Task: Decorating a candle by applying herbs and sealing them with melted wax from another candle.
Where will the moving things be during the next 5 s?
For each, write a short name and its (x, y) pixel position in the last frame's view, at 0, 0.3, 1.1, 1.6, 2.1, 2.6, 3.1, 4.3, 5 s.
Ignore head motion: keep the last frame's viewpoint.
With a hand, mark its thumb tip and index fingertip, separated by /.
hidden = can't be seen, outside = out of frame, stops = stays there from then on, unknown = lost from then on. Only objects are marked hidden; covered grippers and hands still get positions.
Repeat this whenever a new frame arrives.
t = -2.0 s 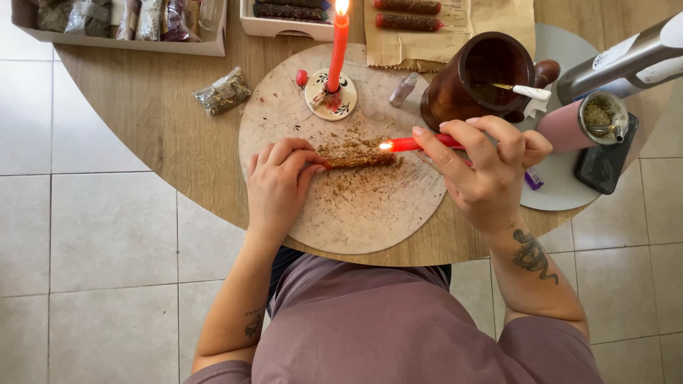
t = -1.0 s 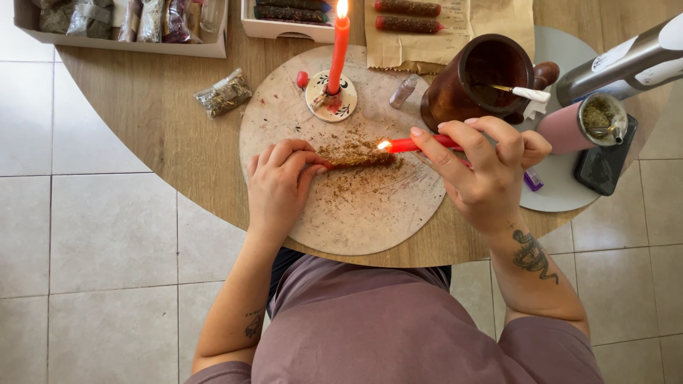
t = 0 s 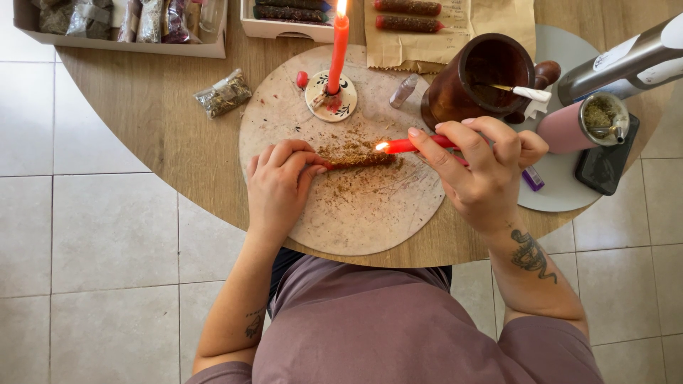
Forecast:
right hand: (425, 144)/(417, 133) (426, 142)/(417, 130) (441, 135)/(420, 128) (424, 141)/(415, 130) (422, 142)/(412, 133) (421, 144)/(411, 133) (419, 144)/(409, 133) (427, 137)/(405, 132) (423, 138)/(404, 133)

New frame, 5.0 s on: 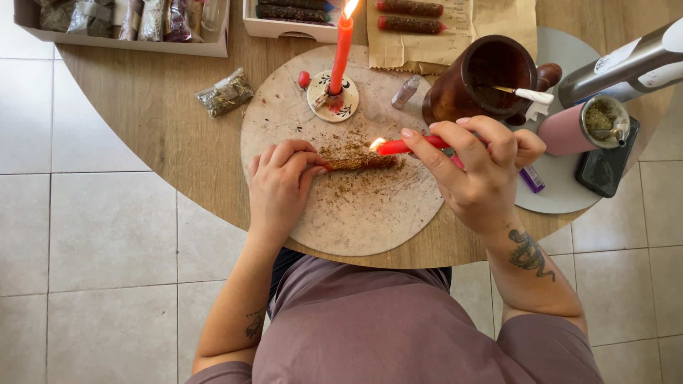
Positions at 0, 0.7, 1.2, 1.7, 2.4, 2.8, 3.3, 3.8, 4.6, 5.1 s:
short plain red candle: (414, 144) (409, 143) (410, 143) (412, 141) (404, 142) (401, 142) (398, 140) (398, 139) (401, 141) (395, 143)
right hand: (427, 139)/(408, 134) (415, 132)/(399, 131) (414, 133)/(400, 133) (420, 132)/(403, 132) (413, 130)/(396, 131) (410, 128)/(393, 131) (410, 126)/(390, 128) (404, 124)/(389, 129) (410, 128)/(395, 128) (400, 132)/(396, 130)

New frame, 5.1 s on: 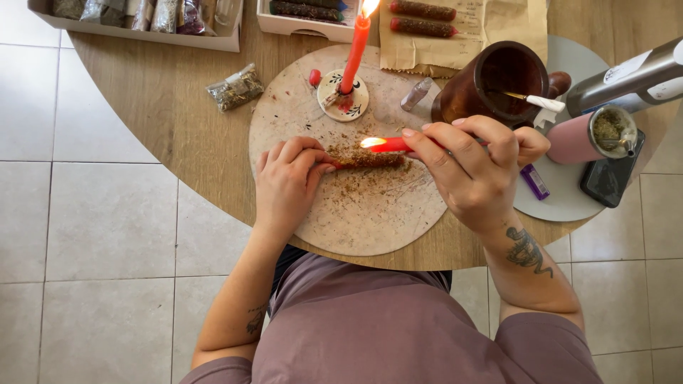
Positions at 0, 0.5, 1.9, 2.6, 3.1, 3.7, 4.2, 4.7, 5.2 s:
short plain red candle: (409, 143) (404, 141) (400, 141) (390, 141) (387, 141) (392, 140) (399, 140) (406, 139) (428, 139)
right hand: (414, 133)/(411, 130) (409, 129)/(406, 128) (404, 129)/(402, 127) (397, 128)/(391, 129) (396, 127)/(387, 127) (399, 128)/(393, 126) (403, 129)/(403, 127) (412, 127)/(410, 128) (430, 128)/(430, 126)

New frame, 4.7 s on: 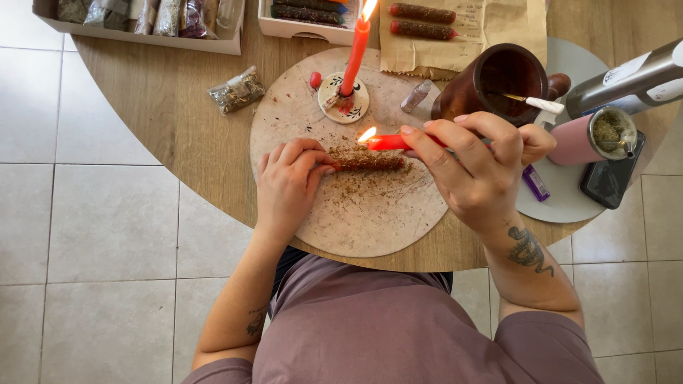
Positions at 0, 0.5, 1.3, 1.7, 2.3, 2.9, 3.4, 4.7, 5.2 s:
short plain red candle: (406, 141) (427, 141) (406, 139) (409, 137) (392, 138) (388, 137) (390, 134) (407, 130) (418, 127)
herb-coated red candle: (368, 163) (368, 161) (365, 157) (367, 156) (364, 156) (364, 154) (361, 152) stops
right hand: (412, 129)/(410, 130) (429, 130)/(429, 128) (410, 126)/(407, 127) (414, 124)/(412, 124) (400, 124)/(392, 125) (399, 126)/(387, 123) (398, 119)/(390, 121) (408, 117)/(407, 116) (431, 115)/(419, 114)

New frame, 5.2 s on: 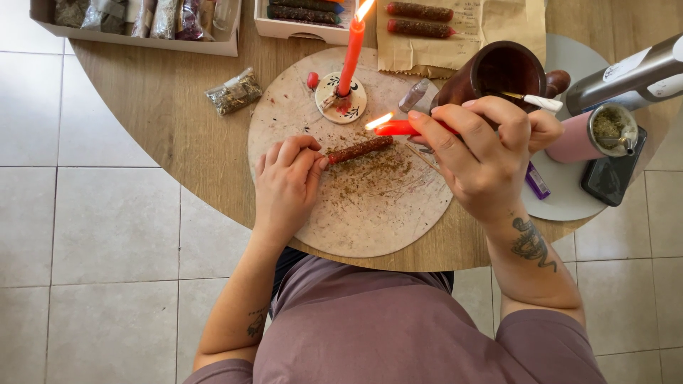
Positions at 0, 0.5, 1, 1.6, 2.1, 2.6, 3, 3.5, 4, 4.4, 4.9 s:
short plain red candle: (414, 127) (418, 124) (427, 120) (434, 118) (436, 116) (440, 114) (444, 110) (441, 107) (436, 105) (421, 112) (399, 123)
right hand: (426, 114)/(415, 113) (426, 111)/(420, 111) (433, 108)/(427, 107) (435, 111)/(434, 104) (448, 107)/(439, 104) (459, 102)/(441, 102) (439, 105)/(445, 98) (444, 97)/(441, 94) (436, 95)/(437, 91) (429, 102)/(421, 97) (409, 111)/(401, 109)

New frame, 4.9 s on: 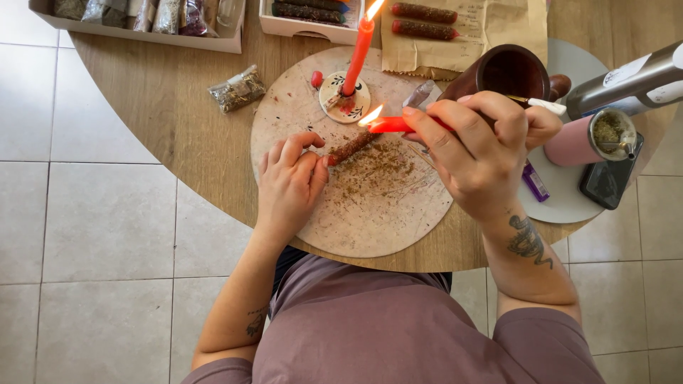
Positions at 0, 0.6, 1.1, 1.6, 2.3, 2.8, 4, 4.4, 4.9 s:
short plain red candle: (409, 124) (408, 123) (438, 107) (489, 191) (497, 168) stops
herb-coated red candle: (354, 145) (355, 145) (356, 144) (362, 140) (367, 143) (364, 144) (384, 169) (377, 152) (378, 143)
left hand: (323, 160)/(316, 170) (323, 160)/(316, 169) (323, 160)/(318, 170) (330, 155)/(321, 166) (334, 152)/(323, 158) (330, 151)/(318, 156) (347, 183)/(343, 167) (369, 194)/(343, 156) (367, 179)/(339, 146)
right hand: (419, 112)/(410, 109) (407, 115)/(410, 109) (440, 97)/(439, 90) (491, 204)/(477, 184) (489, 169)/(502, 163) (400, 144)/(403, 129) (419, 182)/(421, 164) (398, 188)/(410, 140) (392, 173)/(407, 124)

